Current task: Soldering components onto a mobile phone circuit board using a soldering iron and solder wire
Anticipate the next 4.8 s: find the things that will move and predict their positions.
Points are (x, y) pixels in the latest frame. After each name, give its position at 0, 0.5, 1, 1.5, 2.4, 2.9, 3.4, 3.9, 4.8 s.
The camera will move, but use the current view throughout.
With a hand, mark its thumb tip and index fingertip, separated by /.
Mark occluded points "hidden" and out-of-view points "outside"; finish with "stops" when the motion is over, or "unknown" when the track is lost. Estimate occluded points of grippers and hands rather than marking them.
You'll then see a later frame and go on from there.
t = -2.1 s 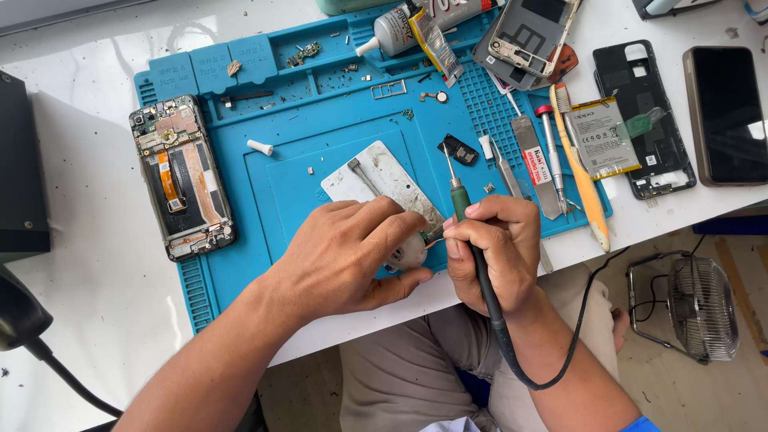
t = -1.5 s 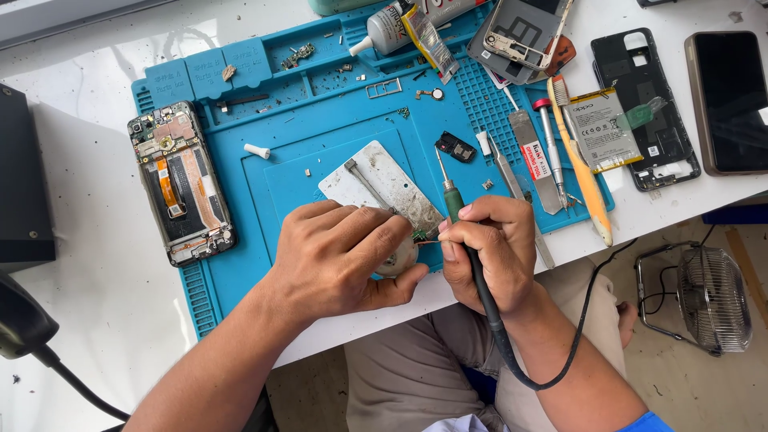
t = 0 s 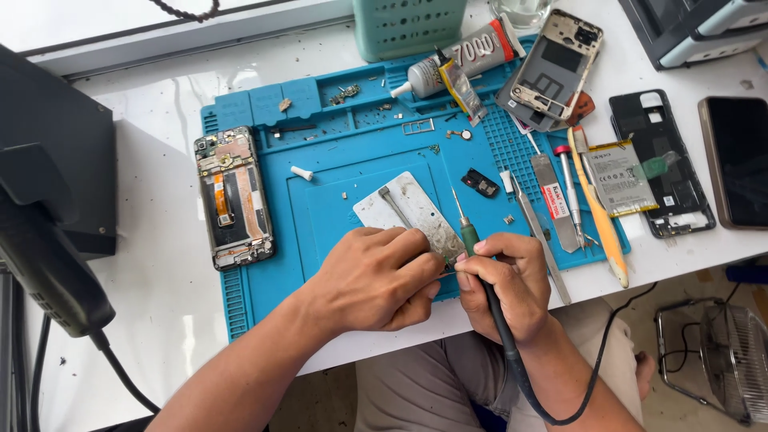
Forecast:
green and black soldering iron: (487, 286) (486, 286) (496, 288) (524, 310) (521, 324) (519, 323) (521, 321) (522, 322) (516, 343)
white spool of copper solder wick: hidden hidden hidden (402, 260) (383, 239) (380, 238) (371, 211) (389, 241) (403, 286)
left hand: (431, 287)/(432, 271) (433, 296)/(432, 275) (424, 271)/(423, 253) (402, 266)/(408, 245) (414, 251)/(410, 214) (405, 270)/(392, 209) (395, 238)/(390, 178) (408, 286)/(403, 216) (416, 341)/(411, 275)
right hand: (468, 274)/(465, 267) (469, 275)/(466, 265) (478, 276)/(473, 258) (503, 290)/(508, 279) (497, 299)/(505, 291) (495, 298)/(503, 292) (497, 301)/(506, 293) (501, 299)/(507, 293) (492, 321)/(509, 321)

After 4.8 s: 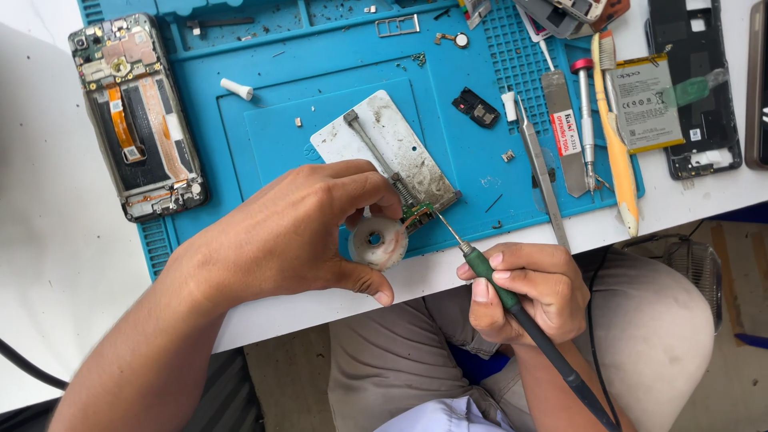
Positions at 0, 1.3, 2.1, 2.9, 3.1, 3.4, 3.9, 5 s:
green and black soldering iron: (514, 306) (494, 315) (489, 309) stops
left hand: (394, 310)/(389, 226) (390, 311)/(387, 224) (392, 309)/(389, 227) (394, 305)/(399, 228) (393, 307)/(403, 228) (392, 308)/(404, 231) (391, 309)/(402, 232) (393, 305)/(398, 228)
right hand: (485, 280)/(506, 281) (467, 283)/(488, 286) (463, 278)/(483, 280) (461, 279)/(478, 279) stops

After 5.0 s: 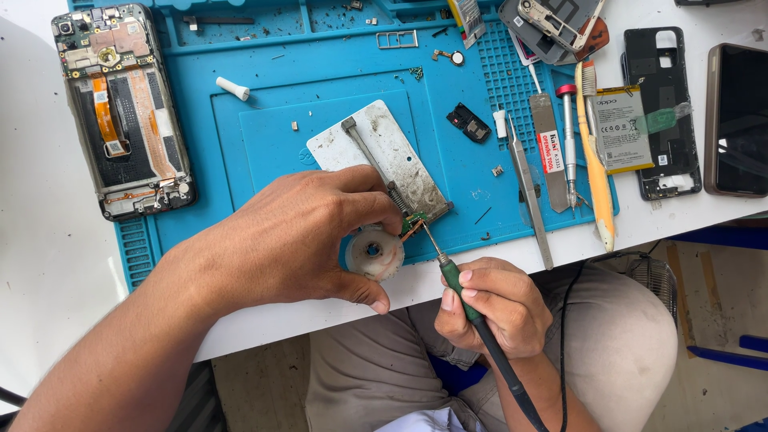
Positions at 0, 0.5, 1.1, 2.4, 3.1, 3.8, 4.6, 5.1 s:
white spool of copper solder wick: (374, 252) (374, 251) (373, 249) (372, 248) (373, 237) (372, 236) (373, 244) (374, 234)
left hand: (389, 316)/(394, 238) (388, 315)/(391, 235) (389, 314)/(391, 233) (391, 308)/(390, 229) (394, 292)/(388, 216) (391, 290)/(389, 214) (389, 301)/(388, 223) (393, 287)/(389, 211)

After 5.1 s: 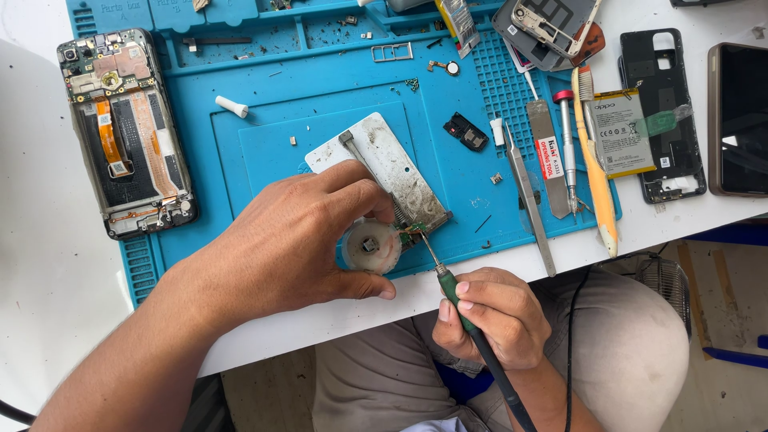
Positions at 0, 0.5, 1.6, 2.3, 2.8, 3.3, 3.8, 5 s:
white spool of copper solder wick: (372, 246) (371, 244) (371, 244) (371, 240) (370, 242) (373, 263) (378, 270) (382, 274)
left hand: (393, 298)/(386, 223) (391, 294)/(386, 219) (390, 292)/(384, 219) (391, 288)/(383, 218) (391, 289)/(383, 219) (388, 318)/(392, 243) (390, 322)/(397, 253) (388, 324)/(405, 253)

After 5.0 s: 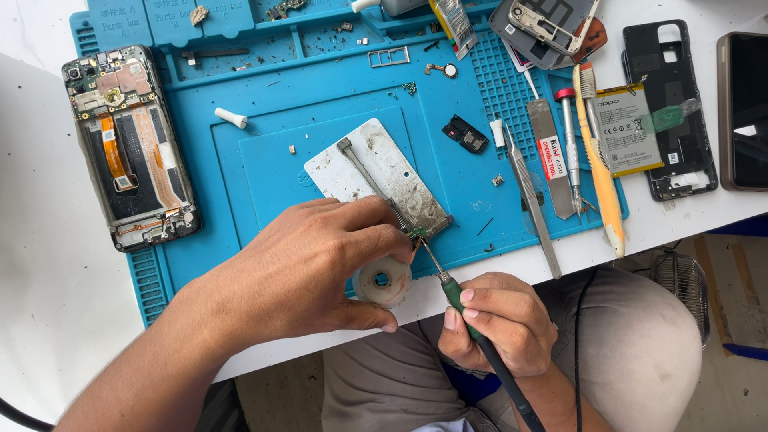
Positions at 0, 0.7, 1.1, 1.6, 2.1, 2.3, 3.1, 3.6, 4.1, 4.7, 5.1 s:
white spool of copper solder wick: (383, 280) (380, 277) (380, 274) (378, 270) (379, 268) (380, 267) (379, 261) (377, 254) (375, 250) (375, 250) (383, 270)
left hand: (390, 330)/(405, 258) (389, 328)/(403, 256) (390, 326)/(399, 256) (391, 318)/(398, 249) (392, 316)/(399, 247) (393, 318)/(400, 246) (394, 309)/(395, 236) (396, 299)/(394, 226) (396, 295)/(393, 224) (396, 295)/(391, 223) (400, 320)/(404, 247)

